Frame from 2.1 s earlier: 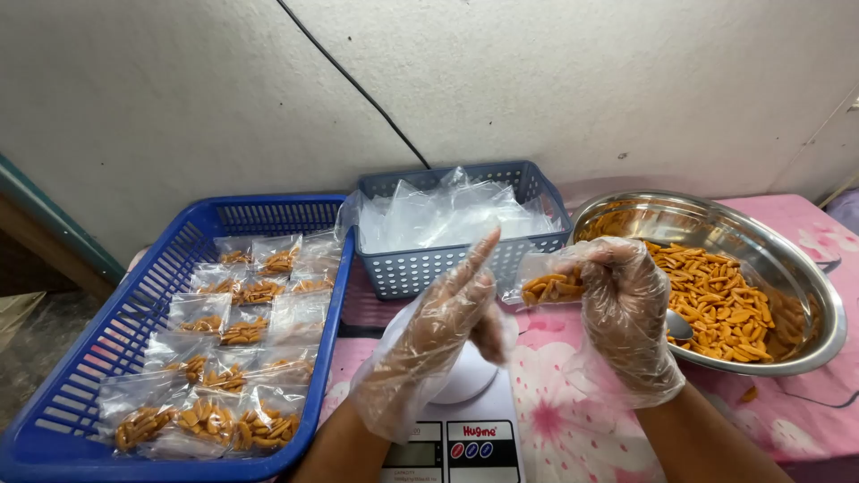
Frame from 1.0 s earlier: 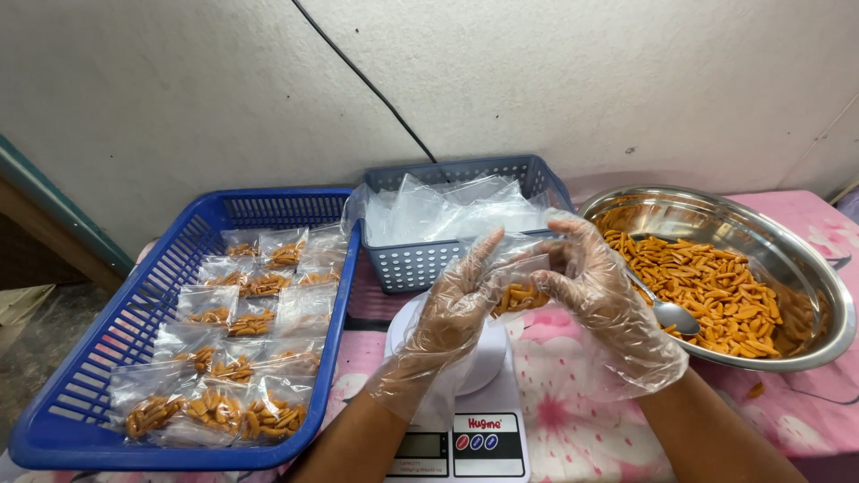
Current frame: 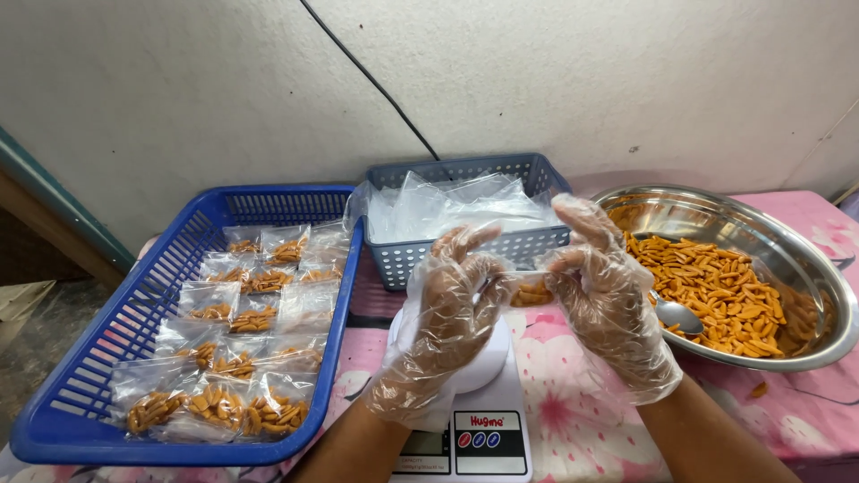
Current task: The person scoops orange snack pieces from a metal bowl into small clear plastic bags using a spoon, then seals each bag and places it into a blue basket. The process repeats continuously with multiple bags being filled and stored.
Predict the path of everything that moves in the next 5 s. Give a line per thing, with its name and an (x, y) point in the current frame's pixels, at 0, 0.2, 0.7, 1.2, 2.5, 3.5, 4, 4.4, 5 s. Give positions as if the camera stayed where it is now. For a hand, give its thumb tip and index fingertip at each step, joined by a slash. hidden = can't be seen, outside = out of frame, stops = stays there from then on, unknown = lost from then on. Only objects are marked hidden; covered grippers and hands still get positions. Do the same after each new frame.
small clear snack bag: (530, 284) (533, 285) (536, 281) (532, 303) (522, 280) (536, 279) (524, 310) (261, 236) (230, 241)
left hand: (509, 289)/(510, 286) (501, 276)/(506, 278) (507, 267)/(513, 272) (503, 262)/(507, 226) (508, 276)/(499, 232) (546, 293)/(527, 224) (518, 296)/(523, 271) (310, 213)/(332, 219) (242, 223)/(238, 223)
right hand: (534, 265)/(541, 260) (549, 269)/(556, 267) (566, 262)/(573, 257) (563, 273)/(564, 269) (536, 277)/(551, 218) (562, 252)/(562, 258) (573, 246)/(572, 235) (551, 252)/(549, 248) (533, 267)/(528, 263)

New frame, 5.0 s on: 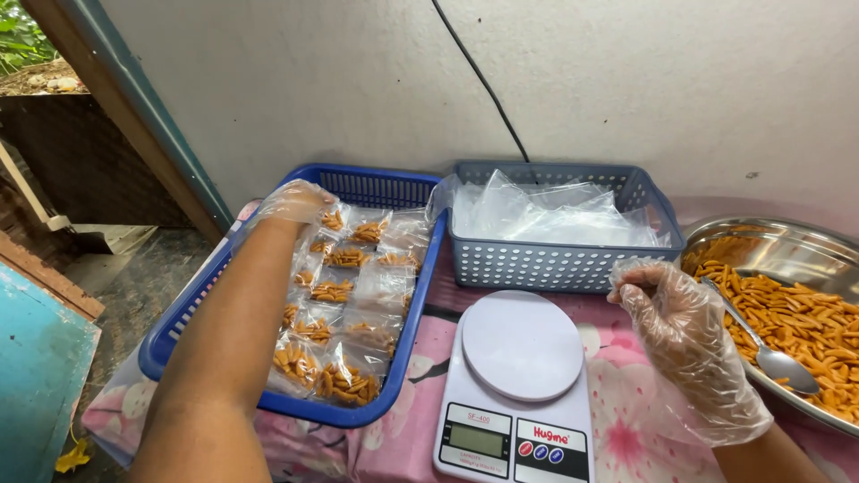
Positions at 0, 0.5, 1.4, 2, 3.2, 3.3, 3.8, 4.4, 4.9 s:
small clear snack bag: hidden hidden hidden hidden (643, 266) (655, 277) (668, 278) (672, 325) (637, 301)
metal spoon: (760, 347) (760, 347) (760, 347) (760, 347) (760, 347) (760, 347) (753, 345) (747, 343) (795, 242)
left hand: (332, 201)/(328, 201) (340, 216)/(333, 205) (434, 178)/(431, 179) (499, 187)/(497, 187) (695, 242)/(662, 189) (691, 251)/(662, 212) (657, 301)/(654, 312) (669, 346)/(663, 339) (644, 318)/(645, 312)
right hand: (627, 290)/(621, 285) (616, 288)/(610, 280) (614, 289)/(607, 284) (589, 305)/(579, 305) (680, 270)/(655, 279) (685, 281)/(668, 286) (705, 257)/(709, 246) (717, 301)/(724, 310) (811, 223)/(793, 237)

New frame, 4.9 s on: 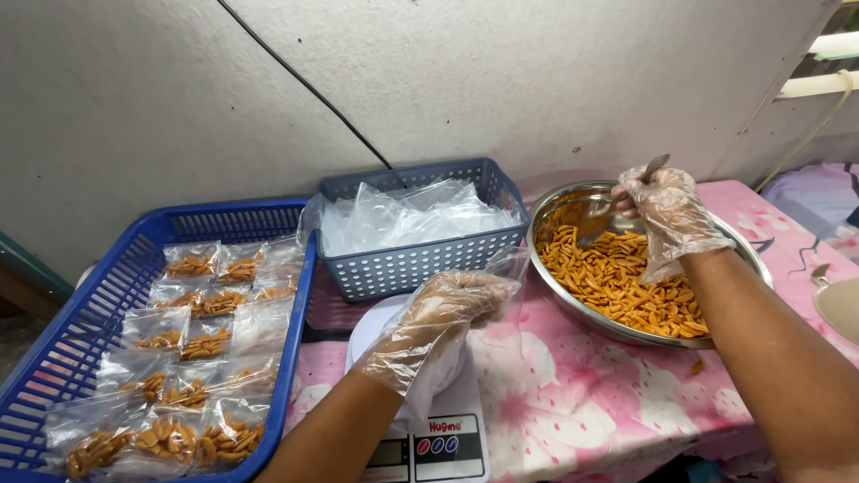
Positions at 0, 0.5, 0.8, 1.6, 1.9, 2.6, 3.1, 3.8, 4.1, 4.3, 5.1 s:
small clear snack bag: (502, 279) (508, 286) (516, 295) (515, 287) (508, 290) (510, 293) (512, 299) (511, 293) (510, 296) (512, 298) (508, 287)
metal spoon: (620, 199) (601, 245) (611, 231) (540, 203) (539, 196) (618, 252) (628, 212) (611, 177) (613, 284) (620, 308) (620, 308)
left hand: (510, 293)/(512, 287) (512, 298)/(509, 302) (510, 308)/(510, 317) (539, 303)/(523, 299) (531, 309)/(529, 284) (521, 327)/(534, 293) (522, 331)/(533, 298) (520, 328)/(533, 291) (521, 328)/(534, 296) (525, 331)/(535, 305) (524, 314)/(536, 303)
right hand: (626, 181)/(618, 194) (597, 227)/(593, 234) (615, 211)/(611, 214) (535, 174)/(532, 177) (538, 157)/(533, 168) (617, 214)/(600, 214) (633, 187)/(631, 196) (628, 129)/(620, 130) (610, 270)/(582, 230) (567, 255)/(538, 236) (526, 171)/(532, 169)

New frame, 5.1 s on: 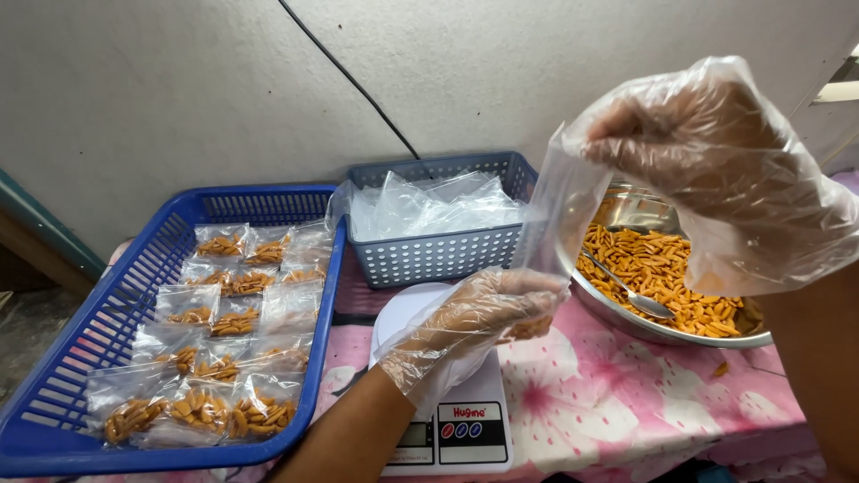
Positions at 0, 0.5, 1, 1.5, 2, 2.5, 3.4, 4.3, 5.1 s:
small clear snack bag: (541, 275) (526, 278) (526, 278) (517, 281) (509, 299) (500, 266) (504, 249) (524, 246) (510, 248)
left hand: (556, 302)/(565, 294) (511, 253)/(539, 247) (542, 295)/(539, 284) (529, 277)/(528, 266) (449, 225)/(448, 217) (495, 249)/(491, 240) (489, 247)/(482, 214) (462, 223)/(467, 195) (517, 267)/(515, 240)
right hand: (570, 159)/(574, 158) (549, 198)/(533, 155) (517, 233)/(515, 233) (521, 239)/(517, 244) (500, 285)/(498, 296) (504, 253)/(509, 200) (517, 230)/(523, 226) (553, 206)/(555, 204) (549, 221)/(527, 207)

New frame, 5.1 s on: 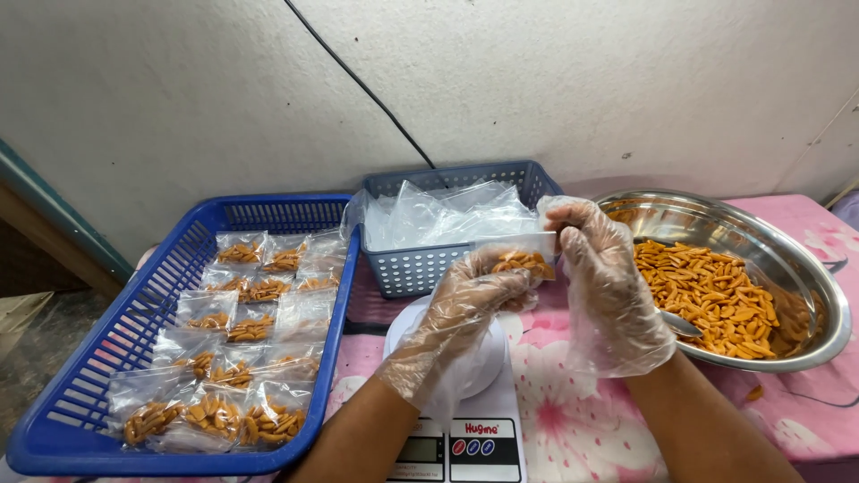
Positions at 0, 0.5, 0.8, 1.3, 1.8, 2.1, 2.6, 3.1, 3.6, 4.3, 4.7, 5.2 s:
small clear snack bag: (522, 260) (514, 254) (523, 260) (505, 291) (513, 268) (510, 271) (503, 263) (502, 254) (508, 252) (514, 263) (503, 258) (520, 267)
left hand: (529, 280)/(528, 252) (508, 265)/(519, 248) (526, 259)/(529, 237) (477, 246)/(493, 214) (500, 262)/(499, 219) (499, 254)/(494, 217) (484, 248)/(479, 215) (496, 237)/(481, 210) (469, 239)/(471, 210) (497, 256)/(494, 219) (484, 239)/(471, 233) (494, 244)/(492, 254)
right hand: (563, 232)/(539, 219) (540, 245)/(528, 236) (518, 264)/(512, 258) (502, 301)/(493, 292) (518, 252)/(518, 247) (520, 261)/(532, 209) (519, 239)/(505, 219) (520, 252)/(534, 218) (525, 251)/(533, 215) (517, 251)/(529, 209) (521, 256)/(517, 241) (547, 233)/(546, 234)

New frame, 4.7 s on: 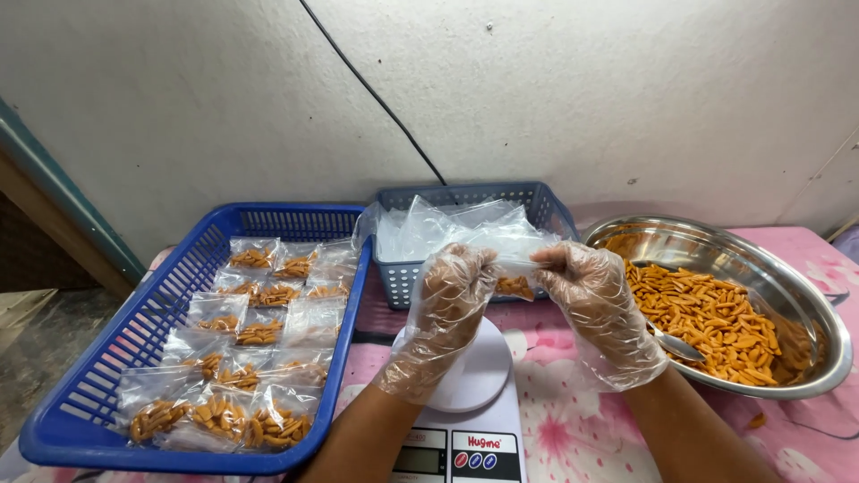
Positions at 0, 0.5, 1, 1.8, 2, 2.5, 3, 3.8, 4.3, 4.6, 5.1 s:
small clear snack bag: (514, 274) (529, 283) (540, 276) (258, 265) (248, 284) (274, 293) hidden hidden hidden hidden (280, 290)
empty clear plastic bag: hidden hidden hidden hidden hidden hidden hidden (388, 233) (365, 146) (447, 139) (558, 235)
left hand: (497, 254)/(484, 248) (504, 261)/(503, 270) (561, 295)/(562, 252) (246, 265)/(256, 245) (233, 284)/(245, 262) (250, 286)/(265, 254) (273, 290)/(275, 296) (372, 233)/(378, 240) (411, 138)/(425, 121) (481, 104)/(491, 64) (556, 240)/(562, 200)
right hand: (530, 273)/(527, 259) (556, 252)/(555, 252) (574, 239)/(571, 241) (521, 280)/(523, 260) (517, 284)/(518, 264) (513, 290)/(512, 267) (519, 282)/(521, 258) (573, 241)/(577, 227) (572, 240)/(576, 227) (580, 233)/(582, 223) (573, 241)/(580, 218)

